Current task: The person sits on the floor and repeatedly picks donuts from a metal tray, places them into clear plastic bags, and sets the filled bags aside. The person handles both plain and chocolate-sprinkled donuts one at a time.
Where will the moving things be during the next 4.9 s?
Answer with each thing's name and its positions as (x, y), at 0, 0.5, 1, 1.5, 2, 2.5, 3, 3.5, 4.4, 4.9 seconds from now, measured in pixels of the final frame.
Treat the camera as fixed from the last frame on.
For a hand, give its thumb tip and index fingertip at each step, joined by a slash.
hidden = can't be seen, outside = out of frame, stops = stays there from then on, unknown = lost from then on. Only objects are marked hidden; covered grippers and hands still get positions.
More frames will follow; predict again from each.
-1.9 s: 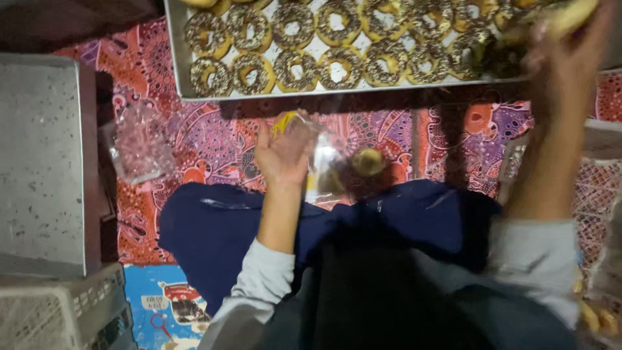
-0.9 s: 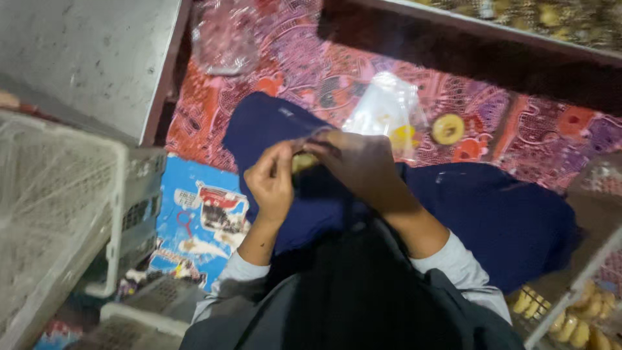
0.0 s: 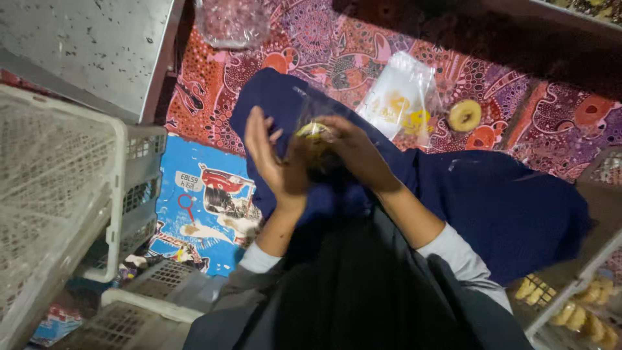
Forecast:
chocolate-sprinkled donut: (315, 144) (300, 122) (466, 104) (474, 116) stops
chocolate-sprinkled donut: outside outside outside outside outside outside outside (429, 51) (413, 55) (308, 136)
clear plastic bag with yellow logo: (315, 136) (296, 117) (465, 103) (474, 116) stops
clear plastic bag with yellow logo: hidden hidden (410, 79) (427, 66) (441, 22) (379, 25) (364, 21) (379, 28) (410, 33) (312, 130)
left hand: (291, 133)/(279, 119) (278, 129)/(277, 136) (422, 84)/(423, 71) (434, 80)/(435, 54) (425, 83)/(432, 76) (379, 11)/(378, 7) outside outside (422, 112)/(418, 58) (290, 117)/(299, 115)
right hand: (327, 140)/(320, 127) (320, 111)/(327, 113) (484, 93)/(487, 92) (447, 70)/(445, 64) (442, 60)/(455, 34) (484, 5)/outside (498, 3)/outside (425, 65)/(448, 33) (418, 83)/(431, 46) (324, 133)/(322, 124)

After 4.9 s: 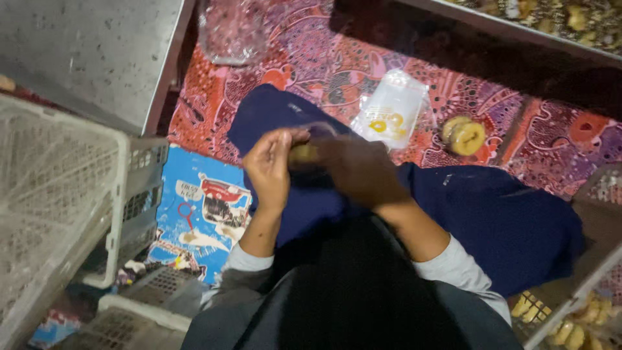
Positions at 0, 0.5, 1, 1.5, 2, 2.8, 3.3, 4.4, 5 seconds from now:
donut in clear bag: (454, 130) (454, 130) (454, 130) (454, 130) (459, 130) outside (608, 314) (614, 314) (614, 314)
chocolate-sprinkled donut: (468, 138) (468, 138) (468, 138) (468, 138) (467, 138) outside (619, 323) outside outside
chocolate-sprinkled donut: (305, 154) (305, 147) (300, 161) (312, 140) (476, 144) outside outside outside outside
clear plastic bag with yellow logo: (468, 138) (468, 138) (468, 138) (468, 138) (467, 138) outside (619, 323) outside outside
clear plastic bag with yellow logo: (309, 148) (308, 140) (300, 154) (310, 137) (474, 145) outside outside outside outside
clear plastic bag with yellow logo: hidden hidden hidden hidden hidden hidden hidden (437, 103) (409, 102)
left hand: (288, 135)/(297, 133) (282, 141)/(288, 135) (268, 137)/(279, 129) (297, 145)/(296, 151) (470, 137)/(469, 132) (441, 111)/(438, 112) (382, 105)/(385, 96) (445, 118)/(452, 114) (392, 89)/(394, 70)
right hand: (320, 151)/(318, 142) (319, 113)/(313, 91) (315, 137)/(301, 135) (336, 142)/(340, 145) (490, 141)/(487, 141) outside (591, 311)/(613, 323) (456, 110)/(465, 94) (457, 107)/(457, 104)

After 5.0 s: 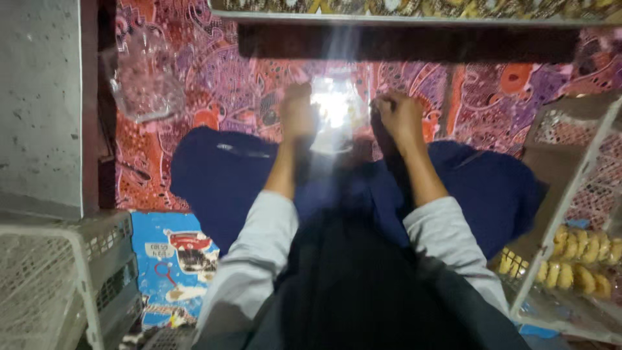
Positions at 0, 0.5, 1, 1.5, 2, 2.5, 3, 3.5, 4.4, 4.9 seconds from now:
chocolate-sprinkled donut: hidden hidden outside outside outside outside outside outside (218, 154) (204, 230)
clear plastic bag with yellow logo: (335, 109) (341, 119) (332, 115) (329, 116) (303, 125) (303, 139) (285, 70) (239, 57) (205, 153) (196, 219)
left hand: (314, 100)/(309, 82) (345, 92)/(343, 89) (332, 81)/(327, 61) (316, 91)/(318, 90) (294, 112)/(294, 109) (291, 107)/(290, 102) (264, 78)/(264, 40) (197, 47)/(218, 40) (251, 175)/(226, 151) (193, 201)/(201, 192)
right hand: (383, 100)/(383, 96) (361, 102)/(363, 102) (354, 108)/(356, 104) (358, 98)/(358, 87) (324, 116)/(323, 95) (317, 132)/(303, 115) (285, 113)/(272, 81) outside (242, 151)/(232, 113) (204, 218)/(205, 212)

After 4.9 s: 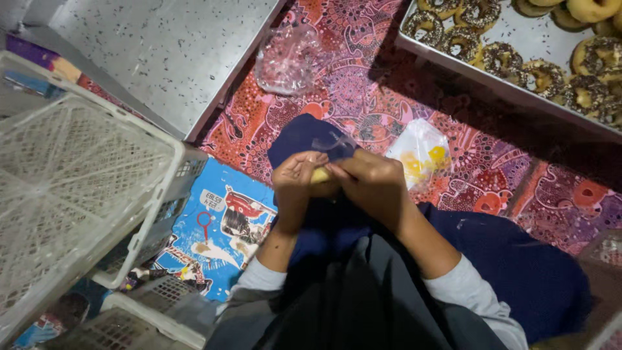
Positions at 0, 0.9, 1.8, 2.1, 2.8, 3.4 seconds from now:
chocolate-sprinkled donut: (322, 177) (329, 177) (450, 152) (469, 150) (550, 141) (550, 141)
clear plastic bag with yellow logo: (328, 163) (330, 171) (450, 152) (469, 150) (550, 141) (550, 141)
clear plastic bag with yellow logo: (419, 156) (419, 156) (419, 156) (429, 153) (464, 115) (414, 85)
left hand: (314, 154)/(321, 151) (304, 155)/(317, 151) (428, 144)/(427, 136) (433, 132)/(434, 129) (449, 104)/(449, 96) (403, 71)/(406, 67)
right hand: (332, 166)/(335, 162) (342, 163)/(335, 156) (459, 155)/(457, 149) (492, 152)/(506, 148) (489, 114)/(500, 96) (500, 85)/(512, 74)

